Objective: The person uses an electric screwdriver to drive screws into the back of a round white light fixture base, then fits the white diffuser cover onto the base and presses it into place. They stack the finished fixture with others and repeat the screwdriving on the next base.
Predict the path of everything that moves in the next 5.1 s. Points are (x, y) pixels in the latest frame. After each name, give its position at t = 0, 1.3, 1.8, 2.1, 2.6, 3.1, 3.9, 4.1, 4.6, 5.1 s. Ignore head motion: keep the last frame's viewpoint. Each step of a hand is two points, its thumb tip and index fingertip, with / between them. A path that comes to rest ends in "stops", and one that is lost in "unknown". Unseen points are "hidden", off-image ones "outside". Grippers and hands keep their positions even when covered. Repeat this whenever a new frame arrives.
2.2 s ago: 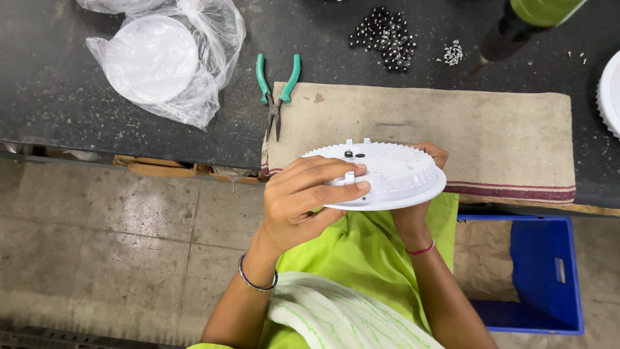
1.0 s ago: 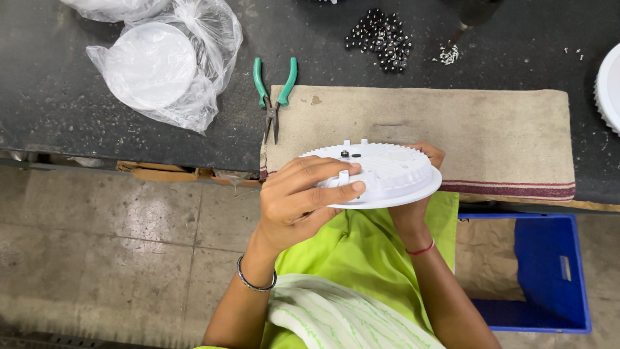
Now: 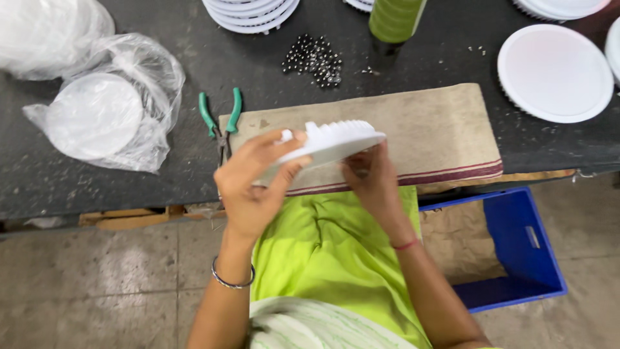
round white light fixture with diffuser: (322, 150) (340, 170) (334, 186) (330, 183) (327, 181) (329, 181) (333, 183) (333, 182) (335, 175) (331, 173)
left hand: (302, 157)/(298, 136) (323, 184)/(311, 135) (323, 210)/(332, 189) (321, 210)/(332, 187) (316, 209)/(328, 182) (319, 207)/(325, 180) (328, 205)/(334, 173) (328, 205)/(334, 169) (326, 192)/(325, 157) (325, 188)/(321, 153)
right hand: (343, 161)/(361, 137) (361, 121)/(357, 117) (380, 108)/(380, 104) (320, 118)/(310, 108) (269, 72)/(270, 68) (317, 94)/(316, 91) (368, 201)/(354, 191) (377, 199)/(356, 190) (371, 172)/(346, 175) (371, 171)/(349, 169)

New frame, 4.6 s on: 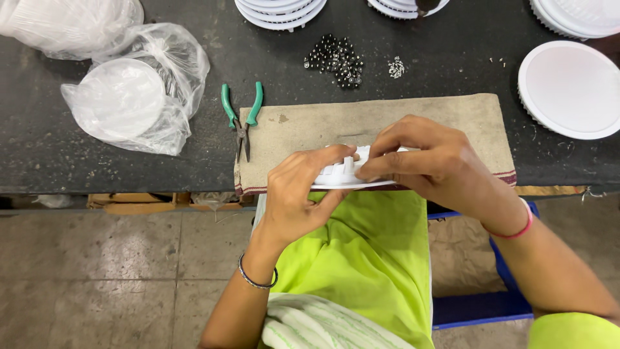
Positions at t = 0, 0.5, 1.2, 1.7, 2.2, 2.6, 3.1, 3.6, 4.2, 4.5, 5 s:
round white light fixture with diffuser: (353, 170) (349, 167) (360, 160) (358, 160) (358, 160) (357, 159) (357, 159) (354, 146) (353, 164) (327, 141) (347, 164)
green electric screwdriver: (428, 5) (428, 5) (495, 52) (525, 109) (524, 104) (525, 107) (522, 108) (517, 72) (487, 20) outside outside
left hand: (342, 186)/(345, 151) (341, 182)/(341, 147) (342, 179)/(355, 154) (345, 179)/(359, 156) (347, 180)/(359, 155) (351, 178)/(361, 154) (350, 178)/(361, 153) (352, 161)/(340, 105) (339, 180)/(339, 151) (280, 151)/(265, 126) (339, 194)/(316, 144)
right hand: (388, 169)/(365, 169) (388, 168)/(368, 164) outside/(495, 26) (525, 71)/(499, 114) (510, 72)/(490, 114) (506, 82)/(485, 120) (499, 83)/(482, 118) (470, 33)/(467, 76) outside (420, 132)/(418, 104) (374, 180)/(383, 151)

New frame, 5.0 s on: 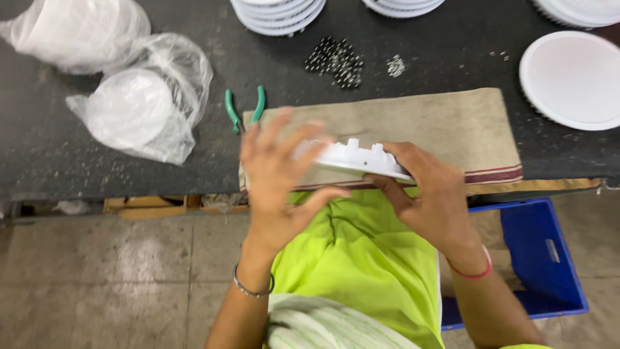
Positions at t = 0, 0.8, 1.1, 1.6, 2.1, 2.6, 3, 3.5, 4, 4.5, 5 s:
round white light fixture with diffuser: (347, 162) (353, 187) (364, 182) (366, 177) (364, 182) (356, 183) (364, 180) (365, 174) (366, 171) (367, 171) (356, 160)
green electric screwdriver: outside outside outside outside outside outside outside (520, 108) (519, 118) (523, 110) (521, 97)
left hand: (339, 191)/(314, 142) (334, 198)/(334, 190) (337, 198)/(350, 181) (341, 192)/(353, 174) (347, 196)/(350, 165) (348, 199)/(352, 166) (346, 194)/(350, 173) (344, 192)/(356, 175) (346, 189)/(357, 169) (347, 188)/(357, 169) (358, 171)/(342, 126)
right hand: (374, 177)/(381, 147) (459, 80)/(458, 71) (411, 62)/(413, 57) (400, 63)/(402, 57) (414, 154)/(408, 144) (389, 198)/(371, 187) (472, 137)/(479, 111) (519, 83)/(524, 75) (528, 66)/(513, 92) (507, 67)/(500, 108) (475, 71)/(500, 64)

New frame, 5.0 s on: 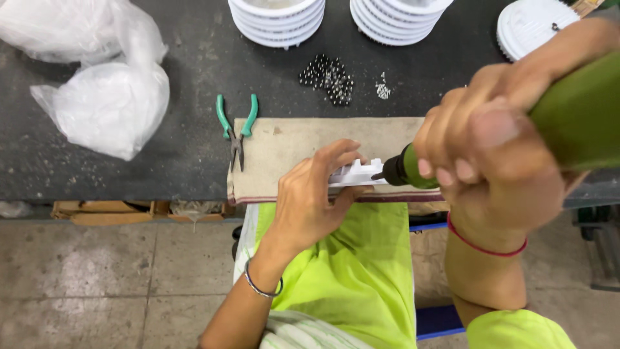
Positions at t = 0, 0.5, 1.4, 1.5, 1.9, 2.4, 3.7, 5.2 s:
round white light fixture with diffuser: (356, 174) (355, 182) (404, 184) (432, 161) (535, 136) (525, 136) (341, 201) (332, 216)
green electric screwdriver: (528, 131) (521, 72) outside stops
left hand: (355, 185)/(347, 141) (347, 195)/(349, 153) (394, 227)/(426, 232) (388, 216)/(428, 211) (344, 202)/(357, 170) (338, 204)/(344, 167) (267, 184)/(294, 185) (284, 198)/(298, 186)
right hand: (497, 106)/(517, 102) (524, 31)/(517, 54) (452, 184)/(432, 178) (489, 183)/(475, 179) (570, 161)/(561, 157) (564, 163)/(552, 159) (397, 185)/(379, 178) (370, 218)/(373, 197)

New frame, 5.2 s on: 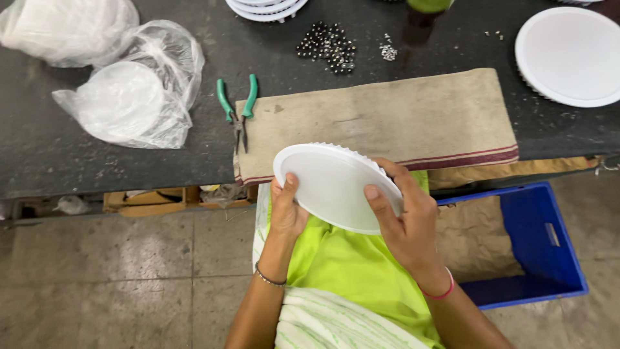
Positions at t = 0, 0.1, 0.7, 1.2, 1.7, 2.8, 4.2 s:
round white light fixture with diffuser: (337, 188) (336, 190) (308, 181) (261, 213) (262, 213) (268, 254) (542, 118)
left hand: (290, 175)/(305, 163) (289, 176)/(304, 163) (270, 169)/(298, 155) (292, 170)/(301, 165) (293, 169)/(303, 165) (281, 152)/(333, 203) (270, 158)/(258, 143)
right hand: (369, 185)/(374, 164) (367, 185)/(371, 165) (322, 233)/(338, 169) (272, 274)/(253, 224) (267, 275)/(247, 228) (290, 298)/(279, 315) (585, 148)/(596, 134)

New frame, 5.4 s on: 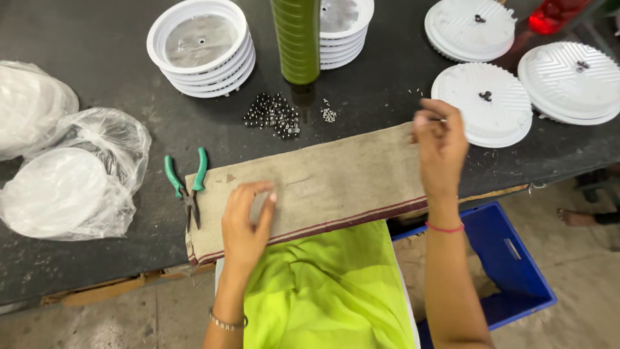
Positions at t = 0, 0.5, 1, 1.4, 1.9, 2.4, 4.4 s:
round white light fixture base: (197, 37) (197, 37) (197, 37) (197, 37) (195, 35) (193, 14) (293, 191)
left hand: (270, 197)/(266, 187) (266, 192)/(263, 184) (265, 192)/(263, 185) (267, 185)/(264, 174) (216, 79)/(197, 51) (180, 39)/(177, 31) (269, 186)/(249, 163)
right hand: (421, 122)/(427, 107) (384, 135)/(383, 128) (383, 135)/(380, 128) (390, 134)/(389, 128) (390, 131)/(388, 126) (389, 129)/(388, 125) unknown

